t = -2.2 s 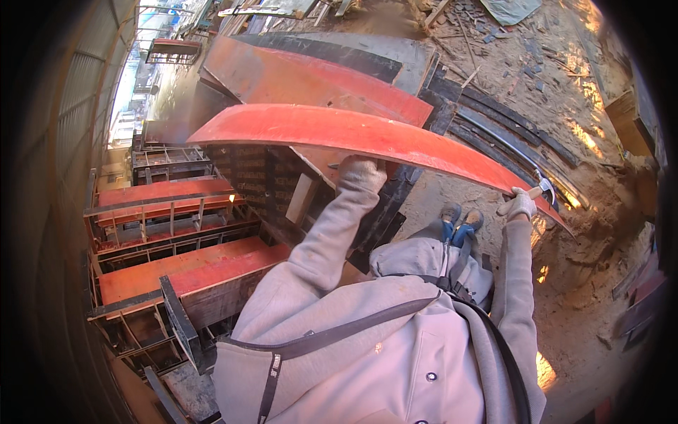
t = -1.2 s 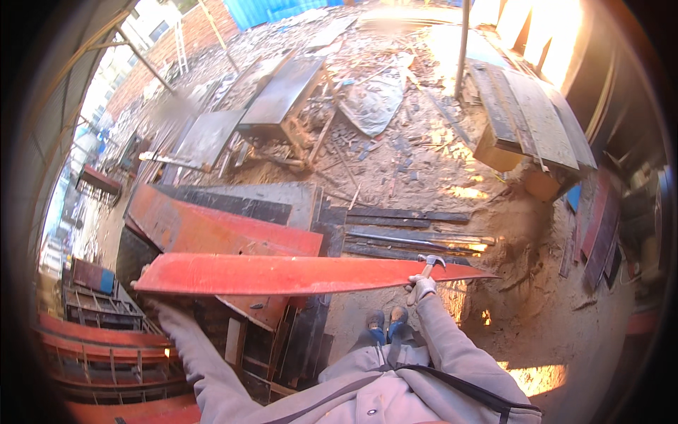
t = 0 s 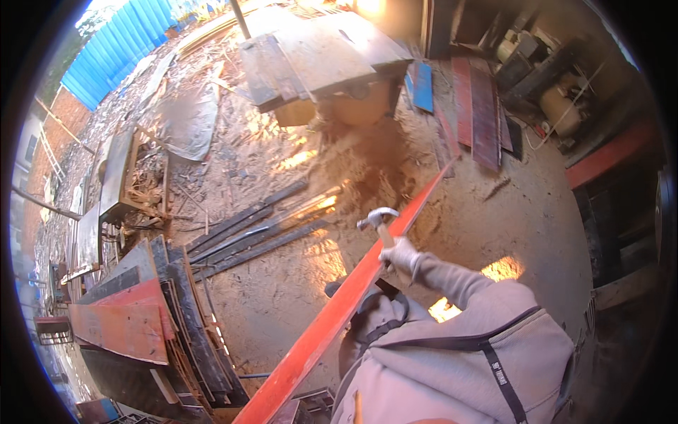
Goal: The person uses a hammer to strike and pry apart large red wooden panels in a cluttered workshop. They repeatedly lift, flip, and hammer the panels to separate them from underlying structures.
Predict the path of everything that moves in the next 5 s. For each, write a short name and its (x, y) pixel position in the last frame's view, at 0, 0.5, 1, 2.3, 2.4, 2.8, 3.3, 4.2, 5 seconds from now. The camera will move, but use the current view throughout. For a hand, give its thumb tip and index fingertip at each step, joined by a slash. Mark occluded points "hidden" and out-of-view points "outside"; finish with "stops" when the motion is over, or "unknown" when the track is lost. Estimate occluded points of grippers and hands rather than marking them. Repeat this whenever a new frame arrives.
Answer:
claw hammer with wooden handle: (383, 232) (488, 83) (471, 224) (196, 304) (179, 317) (144, 345) (135, 353) (122, 365) (139, 354)
long narrow red plywood board: (344, 302) (476, 177) (517, 124) hidden hidden hidden hidden hidden hidden
orange-red plywood panel with holes and pencil marks: (119, 329) (119, 329) (119, 329) (119, 329) (119, 329) (119, 329) (119, 329) (152, 337) (126, 327)
left hand: (211, 373)/(212, 366) (376, 299)/(382, 288) (396, 284)/(412, 290) (212, 373)/(211, 369) (191, 363)/(192, 360) (166, 347)/(173, 339) (160, 366)/(171, 364) (166, 362)/(175, 355) (170, 360)/(179, 353)
right hand: (378, 255)/(381, 253) (482, 104)/(482, 101) (469, 241)/(471, 241) (200, 310)/(203, 306) (182, 326)/(188, 323) (126, 324)/(142, 332) (118, 342)/(124, 343) (104, 364)/(108, 361) (130, 358)/(132, 358)

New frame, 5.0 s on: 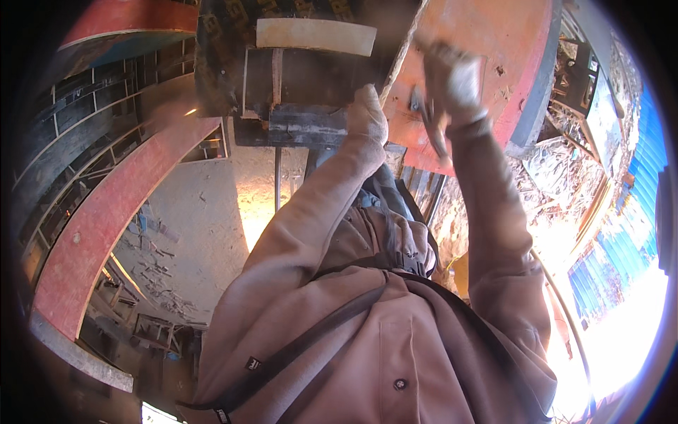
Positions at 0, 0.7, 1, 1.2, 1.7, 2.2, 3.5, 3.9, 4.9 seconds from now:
claw hammer with wooden handle: (434, 119) (468, 149) (445, 159) (447, 135) (432, 98) (508, 87) (409, 144) (365, 131) (486, 186)
orange-red plywood panel with holes and pencil marks: (482, 37) (454, 73) (454, 74) (456, 63) (474, 44) (459, 52) (447, 79) (443, 83) (450, 63)
left hand: (368, 87)/(369, 93) (364, 88)/(363, 87) (361, 86)/(360, 86) (355, 87)/(355, 85) (357, 87)/(363, 90) (363, 86)/(364, 92) (337, 90)/(341, 89) (267, 118)/(281, 121) (370, 87)/(364, 95)
right hand: (438, 43)/(436, 49) (516, 173)/(513, 172) (446, 182)/(445, 178) (439, 163)/(436, 159) (427, 124)/(434, 139) (511, 110)/(495, 127) (405, 169)/(404, 175) (358, 163)/(358, 163) (473, 198)/(464, 204)

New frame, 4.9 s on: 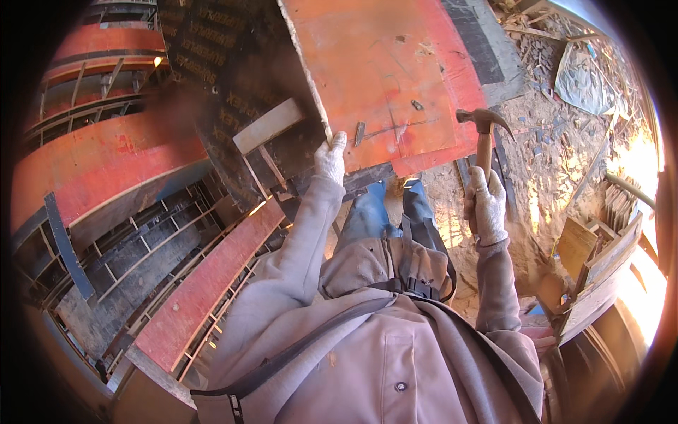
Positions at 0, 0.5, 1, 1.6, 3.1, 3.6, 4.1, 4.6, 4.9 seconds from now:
claw hammer with wooden handle: (484, 146) (477, 154) (490, 154) (455, 157) (344, 182) (334, 161) (337, 149) (392, 210) (419, 207)
orange-red plywood panel with holes and pencil marks: (371, 69) (303, 100) (340, 102) (334, 91) (307, 101) (338, 88) (314, 105) (334, 98) (336, 120)
left hand: (340, 131)/(343, 140) (246, 186)/(250, 193) (365, 218)/(349, 200) (386, 188)/(377, 172) (256, 196)/(281, 173) (267, 131)/(274, 140) (249, 141)/(263, 146) (260, 136)/(273, 148) (260, 141)/(278, 151)
right hand: (477, 167)/(475, 179) (465, 182)/(464, 190) (481, 183)/(473, 189) (453, 192)/(450, 188) (350, 213)/(357, 210) (341, 185)/(355, 183) (341, 206)/(348, 207) (347, 241)/(354, 234) (363, 229)/(358, 221)

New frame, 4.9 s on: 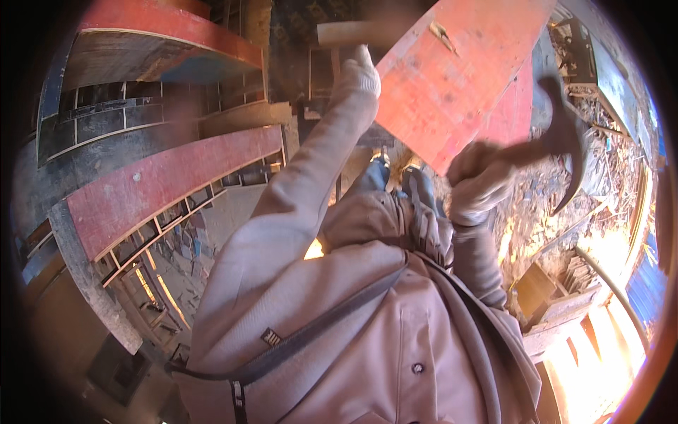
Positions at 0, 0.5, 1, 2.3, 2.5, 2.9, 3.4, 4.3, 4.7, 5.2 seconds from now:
claw hammer with wooden handle: (535, 148) (516, 183) (483, 170) (490, 189) (450, 211) (408, 201) (392, 147) (373, 145) (375, 140) (361, 132)
orange-red plywood panel with holes and pencil marks: (461, 69) (456, 84) (480, 58) (435, 92) (435, 92) (435, 92) (456, 61) (438, 57) (443, 49) (436, 50)
left hand: (362, 48)/(358, 71) (370, 54)/(352, 84) (374, 64)/(356, 80) (347, 161)/(366, 162) (342, 164)/(353, 161) (368, 156)/(402, 167) (339, 103)/(345, 114) (323, 102)/(331, 116) (309, 96)/(320, 106) (310, 96)/(318, 105)
right hand: (480, 150)/(461, 147) (491, 196)/(468, 192) (464, 171)/(461, 173) (486, 230)/(485, 199) (461, 244)/(450, 202) (470, 213)/(434, 162) (374, 56)/(387, 80) (394, 112)/(387, 117) (335, 78)/(335, 87) (305, 96)/(298, 88)

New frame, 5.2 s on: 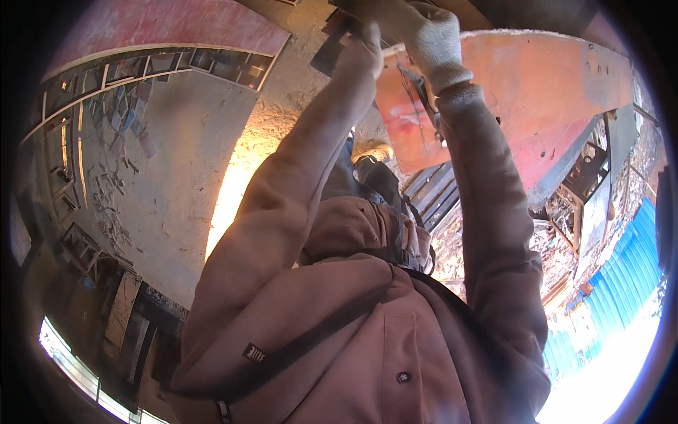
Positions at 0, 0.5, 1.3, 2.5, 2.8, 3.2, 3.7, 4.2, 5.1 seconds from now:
claw hammer with wooden handle: (426, 95) (422, 97) (406, 95) (426, 93) (401, 90) (414, 121) (477, 155) (443, 141) (501, 106)
orange-red plywood panel with holes and pencil marks: (514, 85) (508, 80) (512, 67) (515, 65) (508, 62) (504, 71) (505, 71) (498, 70) (492, 65)
left hand: (376, 26)/(367, 39) (368, 26)/(358, 34) (368, 28)/(360, 26) (360, 46)/(362, 51) (366, 46)/(364, 42) (342, 46)/(341, 47) (330, 28)/(333, 44) (350, 25)/(354, 31) (342, 27)/(346, 31)
right hand: (403, 23)/(402, 11) (408, 34)/(405, 29) (424, 22)/(425, 36) (388, 31)/(380, 21) (321, 39)/(339, 47) (405, 92)/(418, 110) (475, 103)/(484, 126) (438, 72)/(433, 85) (563, 85)/(550, 102)

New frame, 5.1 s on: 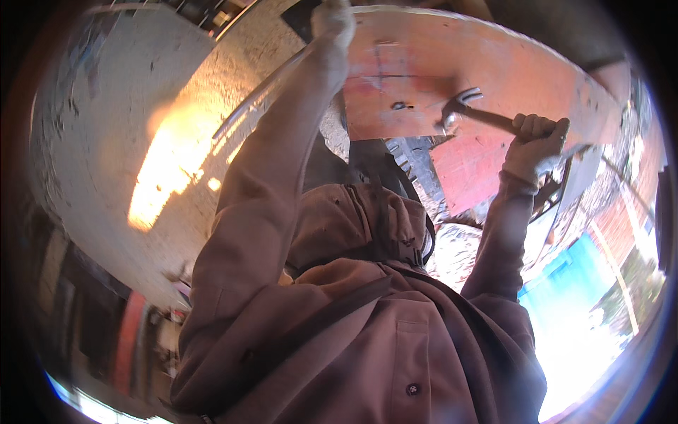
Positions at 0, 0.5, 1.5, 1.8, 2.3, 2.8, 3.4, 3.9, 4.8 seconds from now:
claw hammer with wooden handle: (482, 116) (452, 135) (412, 126) (411, 162) (365, 131) (418, 131) (439, 142) (410, 124) (493, 166)
orange-red plywood panel with holes and pencil marks: (482, 74) (483, 92) (458, 72) (447, 69) (444, 65) (446, 70) (459, 93) (491, 74) (491, 74)
left hand: outside outside/(329, 5) (347, 19)/(344, 25) (343, 19)/(336, 23) (339, 20)/(335, 21) (337, 24)/(334, 23) (361, 34)/(356, 44) (347, 55)/(342, 59) (370, 59)/(358, 63)
right hand: (556, 119)/(537, 130) (454, 164)/(462, 163) (405, 126)/(373, 125) (436, 162)/(396, 169) (359, 130)/(352, 139) (410, 134)/(377, 143) (430, 139)/(403, 152) (380, 122)/(374, 139) (472, 172)/(469, 181)

